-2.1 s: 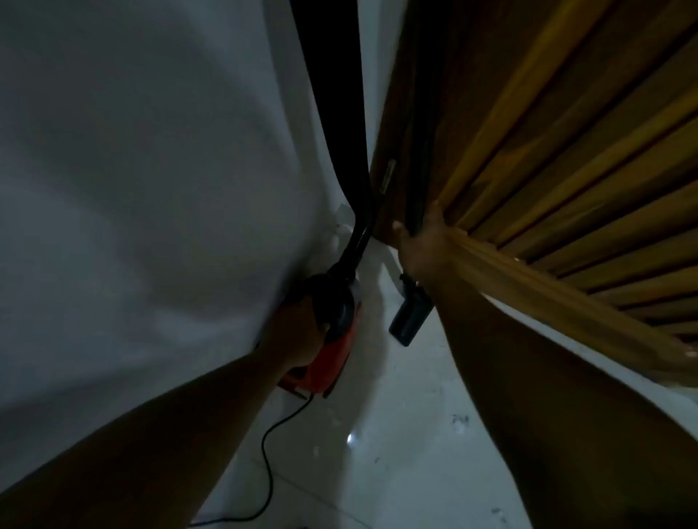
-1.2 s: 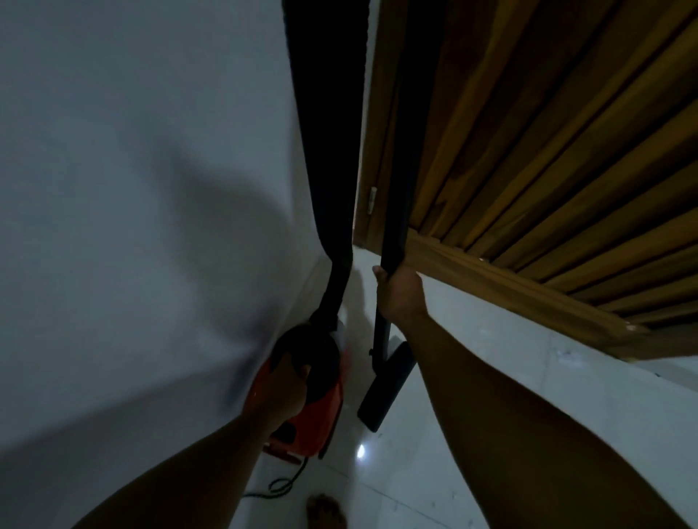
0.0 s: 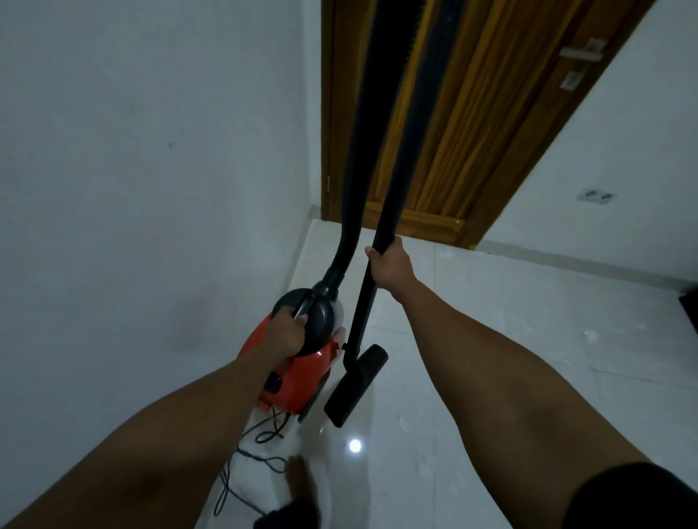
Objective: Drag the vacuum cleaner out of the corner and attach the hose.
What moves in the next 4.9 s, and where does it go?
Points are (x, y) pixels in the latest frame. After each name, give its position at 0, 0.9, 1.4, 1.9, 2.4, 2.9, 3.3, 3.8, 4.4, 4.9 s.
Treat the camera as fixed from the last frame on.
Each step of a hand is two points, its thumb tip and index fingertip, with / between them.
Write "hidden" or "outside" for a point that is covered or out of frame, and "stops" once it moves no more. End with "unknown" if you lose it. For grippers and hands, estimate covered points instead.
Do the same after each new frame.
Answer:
red and black vacuum cleaner canister: (299, 354) outside outside outside outside outside outside outside outside outside
black vacuum wand with hose and floor nozzle: (387, 224) (451, 393) outside outside outside outside outside outside outside outside
left hand: (303, 314)/(298, 318) (309, 500)/(299, 492) outside outside outside outside outside outside outside outside
right hand: (369, 247)/(384, 240) (428, 423)/(443, 397) outside outside outside outside outside outside outside outside

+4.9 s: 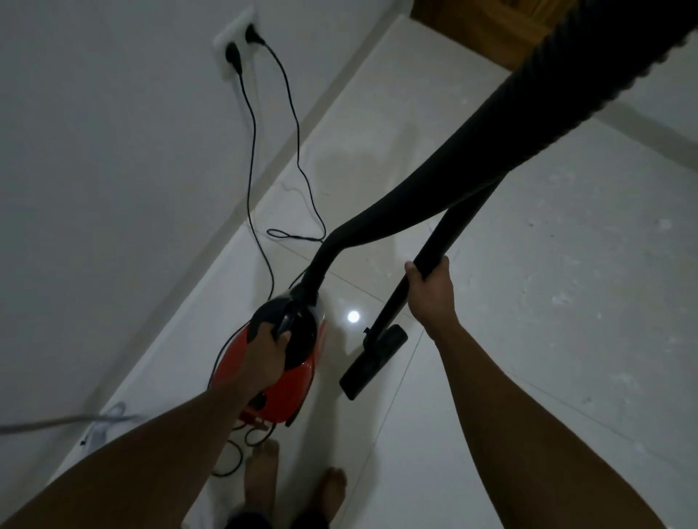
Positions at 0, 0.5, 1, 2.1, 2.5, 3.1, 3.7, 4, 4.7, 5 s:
black vacuum wand with hose and floor nozzle: (438, 242) (389, 272) (375, 282) (368, 285) (365, 281) (350, 254) (333, 338) (303, 401) (235, 494) (270, 463)
left hand: (286, 330)/(280, 335) (294, 335)/(290, 338) (297, 342)/(289, 348) (273, 371)/(287, 335) (284, 350)/(292, 328) (362, 263)/(346, 239) (370, 241)/(346, 251) (322, 396)/(335, 402) outside/(99, 491) outside
right hand: (410, 261)/(424, 255) (371, 280)/(383, 273) (358, 289)/(369, 283) (355, 286)/(363, 283) (351, 289)/(360, 284) (329, 325)/(329, 321) (358, 312)/(326, 318) (299, 339)/(278, 333) (203, 434)/(210, 453) (205, 451)/(216, 465)

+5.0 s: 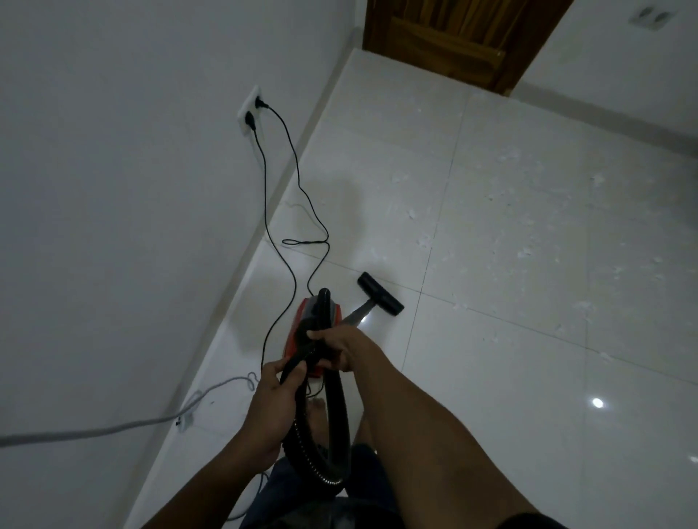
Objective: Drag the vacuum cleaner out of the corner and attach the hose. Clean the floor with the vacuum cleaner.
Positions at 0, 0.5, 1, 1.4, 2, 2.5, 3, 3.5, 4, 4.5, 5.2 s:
black vacuum wand with hose and floor nozzle: (342, 325) (341, 301) (349, 283) (347, 276) (341, 268) (324, 253) (352, 229) (380, 175) (394, 135) (384, 91) (391, 51)
left hand: (302, 361)/(300, 359) (324, 349)/(319, 339) (353, 371)/(336, 335) (345, 335)/(337, 305) (339, 331)/(328, 304) (330, 307)/(318, 285) (347, 270)/(340, 253) (404, 207)/(391, 195) (400, 159)/(391, 147) (389, 105)/(379, 97) (386, 63)/(380, 54)
right hand: (305, 336)/(311, 346) (320, 304)/(313, 320) (340, 301)/(341, 298) (341, 295)/(342, 287) (328, 288)/(342, 278) (319, 274)/(328, 262) (343, 251)/(352, 240) (372, 200)/(372, 195) (386, 160)/(388, 158) (377, 113)/(378, 118) (383, 74)/(386, 76)

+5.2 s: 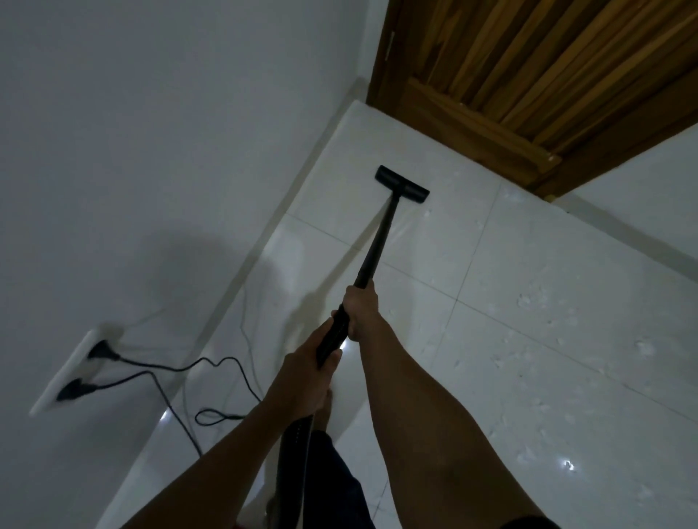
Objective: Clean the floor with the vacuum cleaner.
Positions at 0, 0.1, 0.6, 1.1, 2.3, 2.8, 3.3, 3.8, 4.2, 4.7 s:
black vacuum wand with hose and floor nozzle: (366, 273) (373, 262) (350, 235) (317, 259) (360, 187) (368, 218) (368, 340) outside outside outside
left hand: (339, 348)/(334, 311) (348, 334)/(342, 299) (341, 319)/(332, 288) (307, 355)/(294, 326) (347, 247)/(338, 219) (352, 285)/(344, 255) (336, 449)/(333, 404) outside outside outside
right hand: (350, 295)/(359, 280) (357, 284)/(366, 270) (336, 264)/(349, 250) (302, 292)/(321, 276) (348, 204)/(347, 215) (358, 236)/(369, 227) (348, 360)/(375, 332) outside outside outside

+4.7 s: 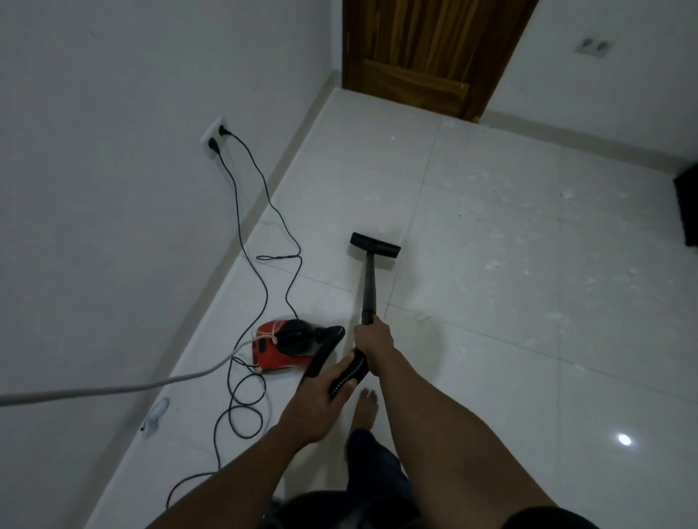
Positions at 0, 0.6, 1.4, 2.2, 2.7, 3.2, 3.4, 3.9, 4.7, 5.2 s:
black vacuum wand with hose and floor nozzle: (369, 309) (338, 457) (364, 406) (403, 291) (379, 223) (375, 172) (382, 147) (393, 106) (393, 71) (365, 64)
left hand: (355, 378)/(354, 347) outside/(317, 523) (353, 491)/(353, 453) (416, 338)/(409, 322) (382, 254)/(378, 244) (373, 191)/(371, 182) (380, 161)/(377, 155) (390, 115)/(387, 112) (386, 80)/(386, 77) (366, 78)/(363, 74)
right hand: (359, 330)/(368, 319) (329, 470)/(334, 458) (356, 425)/(362, 415) (398, 314)/(403, 302) (377, 247)/(382, 239) (371, 191)/(378, 189) (377, 169)/(384, 168) (388, 124)/(395, 125) (390, 85)/(397, 85) (363, 78)/(368, 79)

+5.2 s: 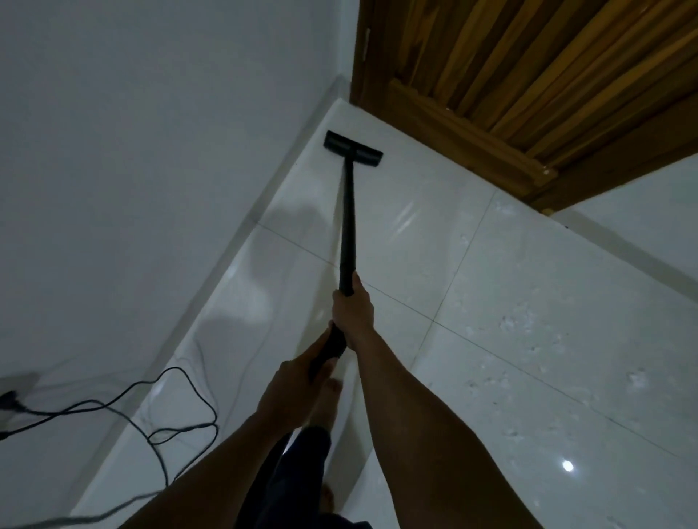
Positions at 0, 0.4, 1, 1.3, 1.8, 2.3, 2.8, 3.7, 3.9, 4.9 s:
black vacuum wand with hose and floor nozzle: (348, 264) (328, 232) (394, 296) (405, 290) (412, 401) outside outside outside outside outside
left hand: (332, 355)/(331, 322) (312, 307)/(305, 280) (355, 378)/(354, 345) (372, 362)/(371, 331) (366, 516)/(365, 467) outside outside outside outside outside
right hand: (338, 290)/(355, 270) (324, 256)/(340, 235) (376, 318)/(397, 300) (387, 308)/(405, 291) (390, 415)/(414, 383) outside outside outside outside outside

